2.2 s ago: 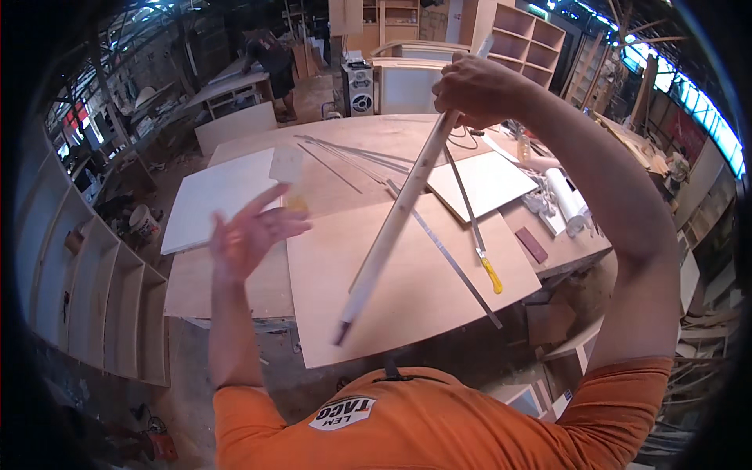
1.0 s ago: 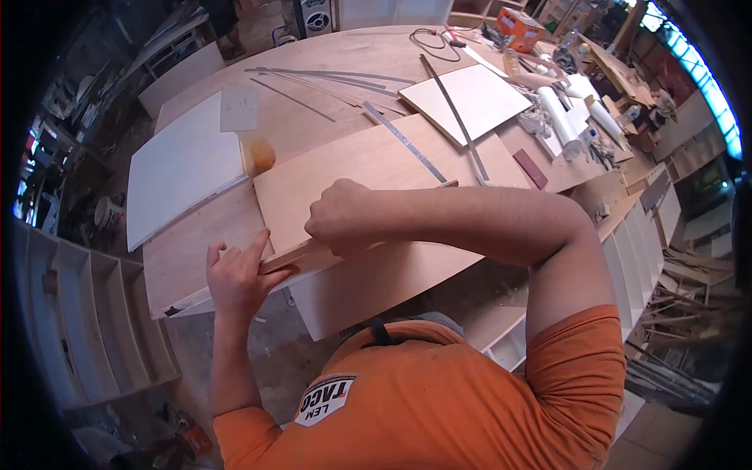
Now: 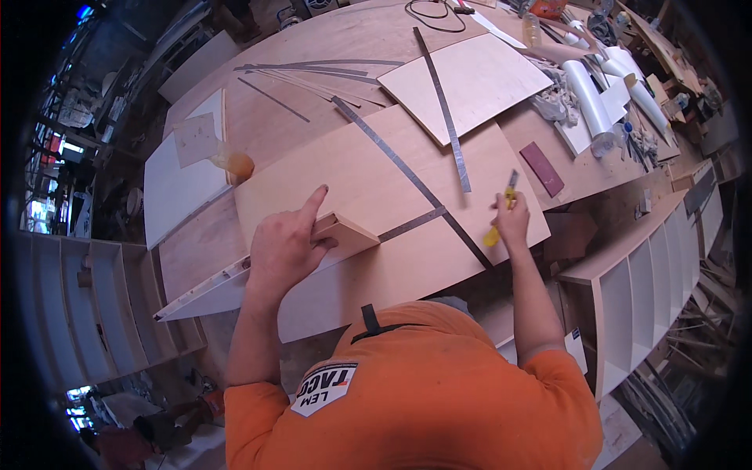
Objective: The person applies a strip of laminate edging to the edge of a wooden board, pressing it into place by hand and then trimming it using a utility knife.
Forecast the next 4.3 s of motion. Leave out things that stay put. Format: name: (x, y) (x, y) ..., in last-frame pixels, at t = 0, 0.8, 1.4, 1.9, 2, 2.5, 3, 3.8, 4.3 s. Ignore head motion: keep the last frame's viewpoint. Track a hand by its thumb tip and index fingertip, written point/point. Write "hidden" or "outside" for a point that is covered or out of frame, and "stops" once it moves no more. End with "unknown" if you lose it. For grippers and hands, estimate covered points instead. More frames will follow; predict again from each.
white-faced wooden board: (282, 268) (268, 283) (269, 283) (266, 282) (266, 282) (266, 283) (252, 283) (229, 296) (237, 297)
yellow utility knife: (503, 211) (388, 254) (388, 257) (389, 255) (388, 254) (385, 254) (387, 268) (411, 278) (427, 284)
left hand: (329, 245)/(324, 189) (340, 252)/(340, 205) (339, 254)/(340, 206) (340, 249)/(340, 203) (341, 250)/(341, 203) (340, 252)/(340, 207) (337, 243)/(335, 200) (306, 249)/(296, 212) (319, 253)/(314, 218)
right hand: (493, 200)/(500, 198) (393, 254)/(398, 253) (395, 264)/(398, 261) (397, 260)/(401, 260) (396, 257)/(401, 258) (392, 254)/(396, 253) (401, 266)/(408, 259) (381, 219)/(380, 223) (380, 224)/(380, 232)

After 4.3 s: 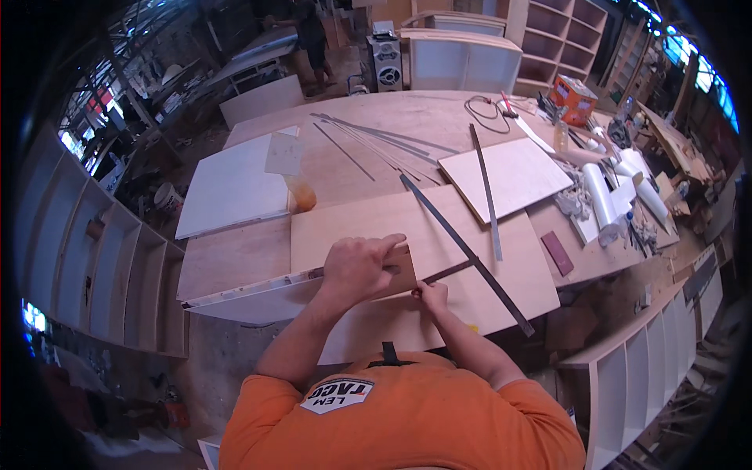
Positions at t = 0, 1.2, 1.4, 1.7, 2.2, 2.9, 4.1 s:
white-faced wooden board: (303, 291) (349, 283) (360, 280) (356, 284) (342, 320) (314, 330) (346, 301)
short laminate edging offcut: (447, 273) (563, 293) hidden hidden hidden hidden hidden
left hand: (394, 272)/(400, 242) (398, 260)/(403, 232) (403, 262)/(408, 233) (401, 265)/(406, 236) (371, 316)/(376, 289) (372, 352)/(388, 331) (371, 308)/(354, 280)
right hand: (418, 282)/(415, 289) (553, 316)/(546, 320) (564, 342)/(574, 344) (475, 332)/(485, 317) (428, 296)/(423, 297) (410, 313)/(410, 319) (490, 287)/(493, 273)

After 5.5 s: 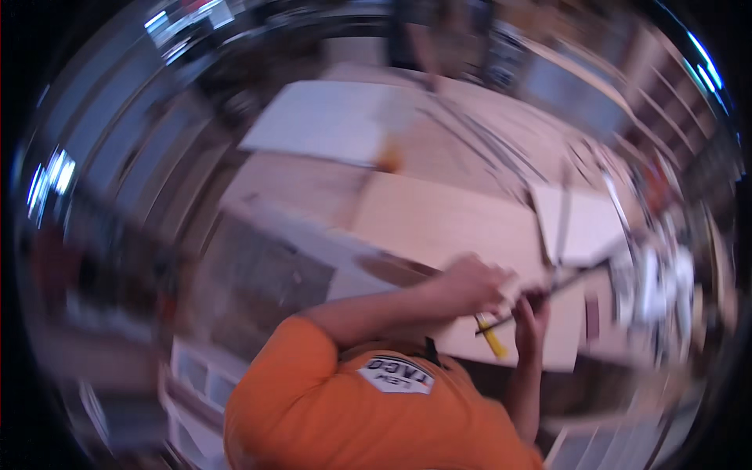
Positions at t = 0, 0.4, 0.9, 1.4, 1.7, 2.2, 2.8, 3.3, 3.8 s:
white-faced wooden board: (335, 261) (347, 262) (362, 242) (368, 255) (377, 261) (403, 270) (442, 206) (450, 161) (443, 197)
long laminate edging strip: (564, 282) (549, 265) (565, 245) (581, 223) (589, 210) (565, 213) (595, 291) (616, 254) (610, 208)
left hand: (494, 312)/(502, 285) (457, 280)/(438, 246) (445, 211)/(451, 197) (439, 238)/(449, 222) (433, 241)/(449, 231) (493, 288)/(506, 266) (449, 111)/(415, 100) outside (278, 69)/(297, 76)
right hand: (521, 301)/(530, 291) (513, 278)/(506, 282) (495, 240)/(491, 246) (531, 255)/(527, 260) (515, 296)/(512, 299) (526, 295)/(510, 296) (561, 299)/(555, 300) (583, 265)/(584, 247) (514, 257)/(517, 243)

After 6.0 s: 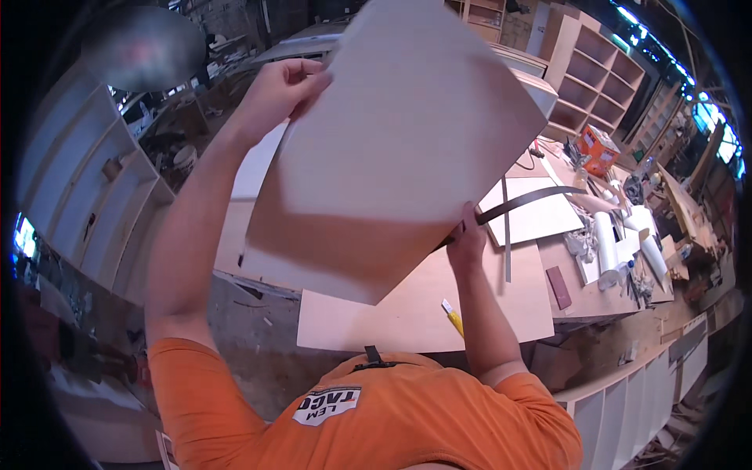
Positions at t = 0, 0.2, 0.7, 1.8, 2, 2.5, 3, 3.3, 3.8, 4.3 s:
white-faced wooden board: (382, 159) (383, 161) (338, 200) (323, 253) (326, 250) (340, 236) (352, 238) (361, 232) (370, 225) (351, 227)
long laminate edging strip: (517, 202) (520, 223) (540, 206) (480, 227) (475, 235) (466, 224) (442, 195) (494, 197) (502, 163) (348, 61)
left hand: (325, 83)/(326, 82) (316, 84)/(312, 95) (247, 164)/(231, 163) (271, 216)/(264, 214) (262, 209)/(257, 210) (183, 170)/(208, 166) (220, 219)/(234, 206) (225, 219)/(244, 209) (227, 213)/(244, 205) (178, 149)/(217, 118)
right hand: (473, 200)/(466, 205) (442, 232)/(440, 232) (462, 240)/(464, 212) (478, 226)/(470, 217) (474, 231)/(468, 221) (458, 246)/(455, 234) (441, 255)/(435, 243) (497, 221)/(477, 208) (494, 180)/(483, 161) (392, 89)/(382, 72)

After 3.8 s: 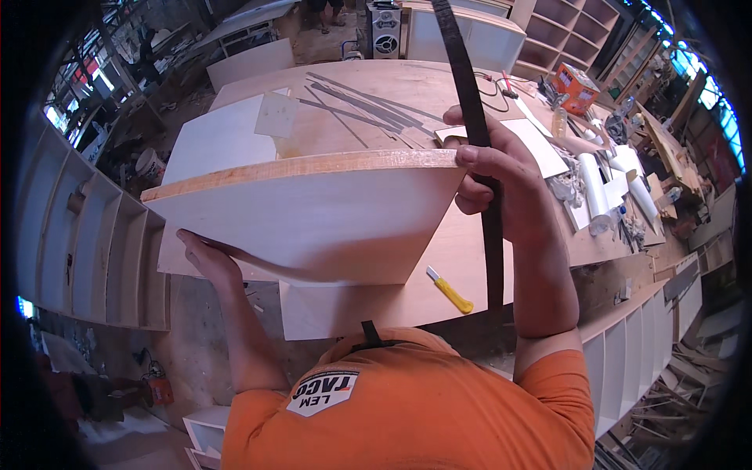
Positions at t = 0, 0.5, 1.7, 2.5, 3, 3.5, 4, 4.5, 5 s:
white-faced wooden board: (323, 217) (300, 227) (312, 205) (316, 208) (318, 212) (319, 208) (328, 207) (325, 209) (315, 211)
long laminate edging strip: (475, 123) (237, 34) (243, 137) (259, 148) (260, 156) (267, 155) (277, 154) (268, 160) (255, 165)
left hand: (176, 233)/(194, 215) (93, 203)/(132, 143) (137, 138)/(149, 117) (133, 149)/(139, 132) (130, 154)/(137, 135) (130, 157)/(136, 140) stops
right hand: (467, 149)/(449, 121) (299, 54)/(288, 34) (461, 128)/(453, 106) (462, 146)/(455, 131) (464, 153)/(460, 141) (462, 153)/(458, 141) (452, 168)/(462, 140) (434, 175)/(455, 152) (424, 169)/(444, 153)

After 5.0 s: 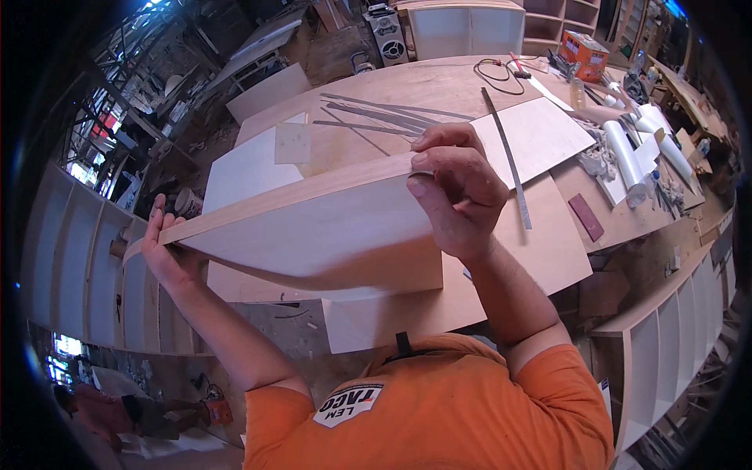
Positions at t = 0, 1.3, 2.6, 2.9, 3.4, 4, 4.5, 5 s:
white-faced wooden board: (323, 235) (301, 253) (272, 264) stops
long laminate edging strip: (261, 203) (239, 208) (197, 221) (194, 223) (200, 216) stops
left hand: (154, 213)/(160, 196) (161, 207)/(168, 190) (165, 202)/(174, 186) (163, 202)/(174, 186) (166, 197)/(180, 181) (170, 195)/(182, 180) (173, 217)/(189, 191) (192, 222)/(183, 197)
right hand: (410, 181)/(417, 163) (431, 161)/(430, 111) (289, 198)/(276, 194) (285, 198)/(272, 196) (220, 217)/(214, 209) (219, 212)/(212, 212) (223, 207)/(215, 206) (221, 213)/(214, 211)

